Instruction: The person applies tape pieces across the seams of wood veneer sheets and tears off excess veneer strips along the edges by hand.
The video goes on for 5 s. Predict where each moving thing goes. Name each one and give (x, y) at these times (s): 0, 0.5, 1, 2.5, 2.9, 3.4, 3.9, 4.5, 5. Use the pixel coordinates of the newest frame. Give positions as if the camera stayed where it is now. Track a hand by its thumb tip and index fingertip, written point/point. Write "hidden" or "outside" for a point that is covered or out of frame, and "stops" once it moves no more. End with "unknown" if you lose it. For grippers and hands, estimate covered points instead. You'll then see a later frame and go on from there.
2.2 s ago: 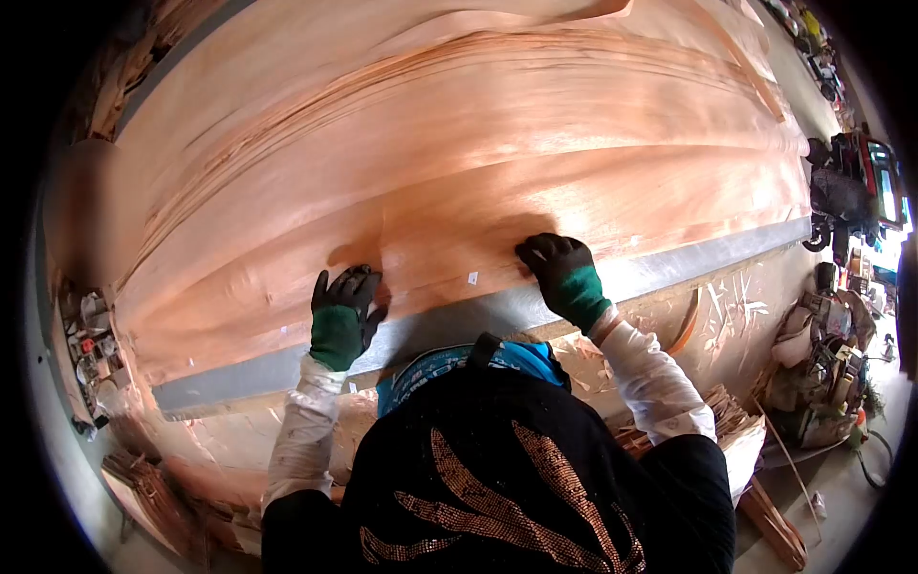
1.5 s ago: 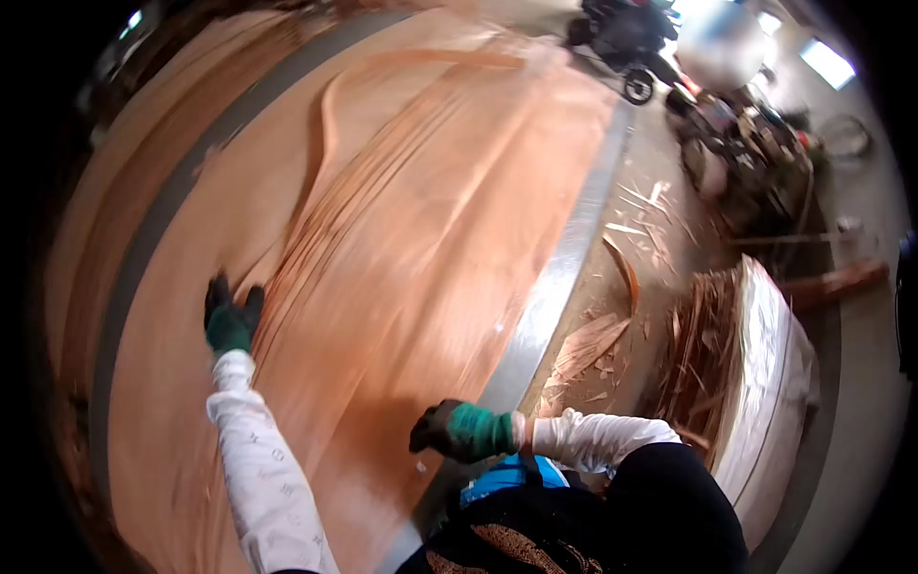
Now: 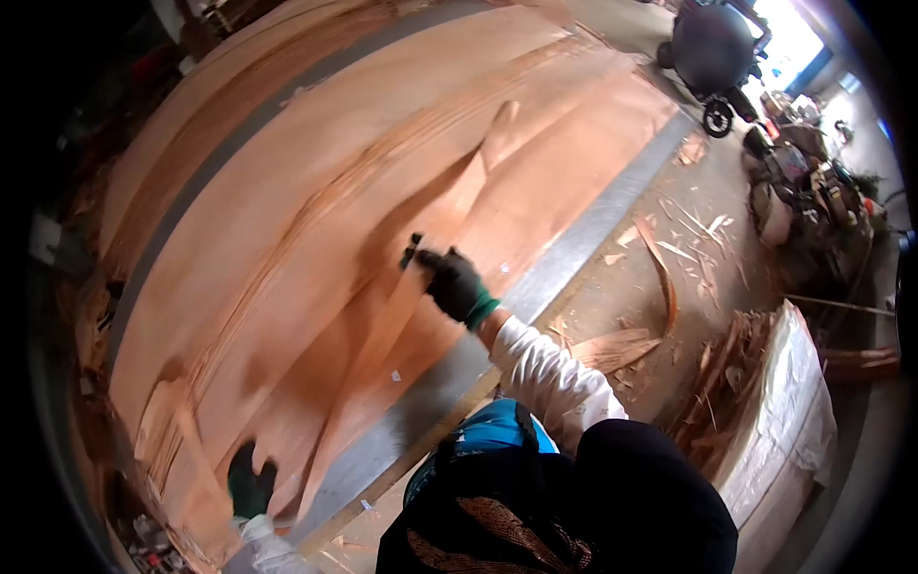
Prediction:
long narrow wood veneer strip: (366, 359) (488, 285) (455, 298) (520, 244) (522, 249) (524, 248) (596, 179) (615, 157) (618, 154)
left hand: (274, 471)/(255, 453) (421, 376)/(411, 380) (438, 365)/(427, 381) (431, 379)/(416, 388) (487, 345)/(472, 357) (462, 398)/(449, 404) (520, 304)/(509, 312) (514, 257)/(501, 266) (510, 248)/(503, 257)
right hand: (423, 262)/(415, 245) (548, 239)/(534, 223) (620, 144)/(624, 145) (589, 231)/(579, 225) (570, 259)/(566, 258) (564, 197)/(557, 188) (632, 128)/(628, 126) (669, 109)/(676, 113) (671, 107)/(680, 108)

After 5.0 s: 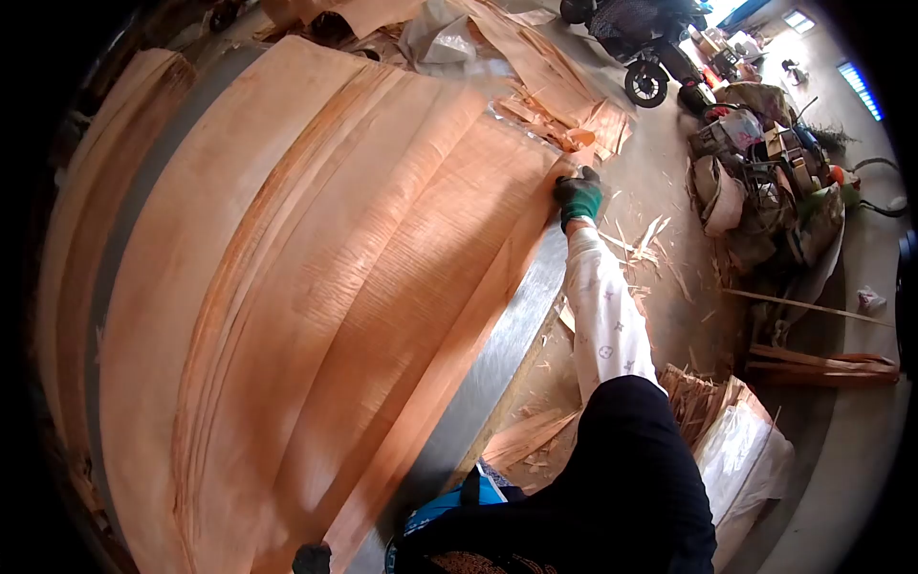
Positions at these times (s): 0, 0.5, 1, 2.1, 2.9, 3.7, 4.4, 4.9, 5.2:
long narrow wood veneer strip: (419, 416) (421, 425) (369, 500) (354, 538) outside outside outside outside outside
left hand: (327, 542)/(325, 546) (332, 548)/(332, 552) (324, 562)/(319, 560) (341, 558)/(335, 564) outside outside outside outside outside
right hand: (562, 177)/(582, 169) (561, 174)/(578, 166) (556, 176)/(557, 179) (368, 540)/(362, 532) (345, 519)/(352, 518) (341, 532)/(342, 531) outside outside outside

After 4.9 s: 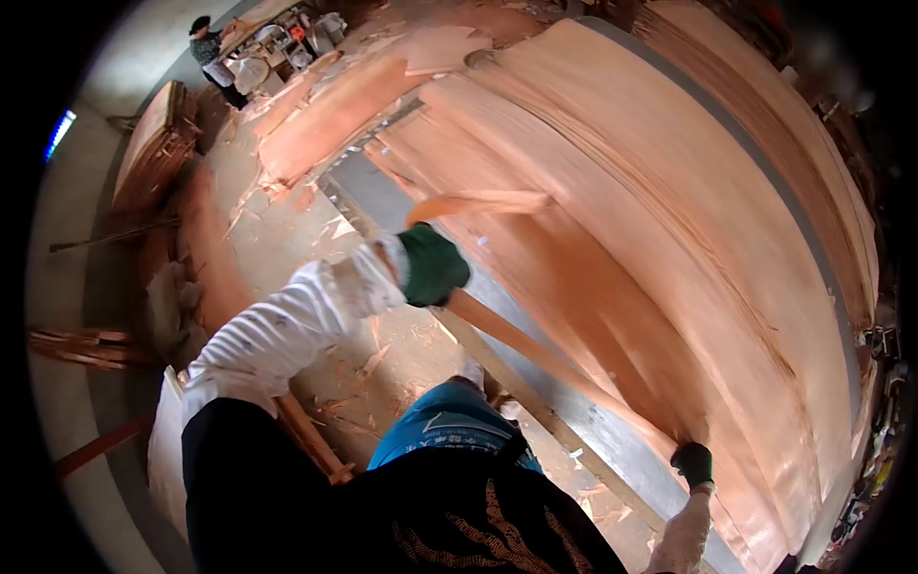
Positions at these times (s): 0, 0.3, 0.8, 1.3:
long narrow wood veneer strip: (545, 359) (508, 339) (495, 260) (494, 255)
left hand: (440, 299)/(447, 283) (341, 239)/(347, 225) (373, 156)/(376, 135) (376, 146)/(373, 119)

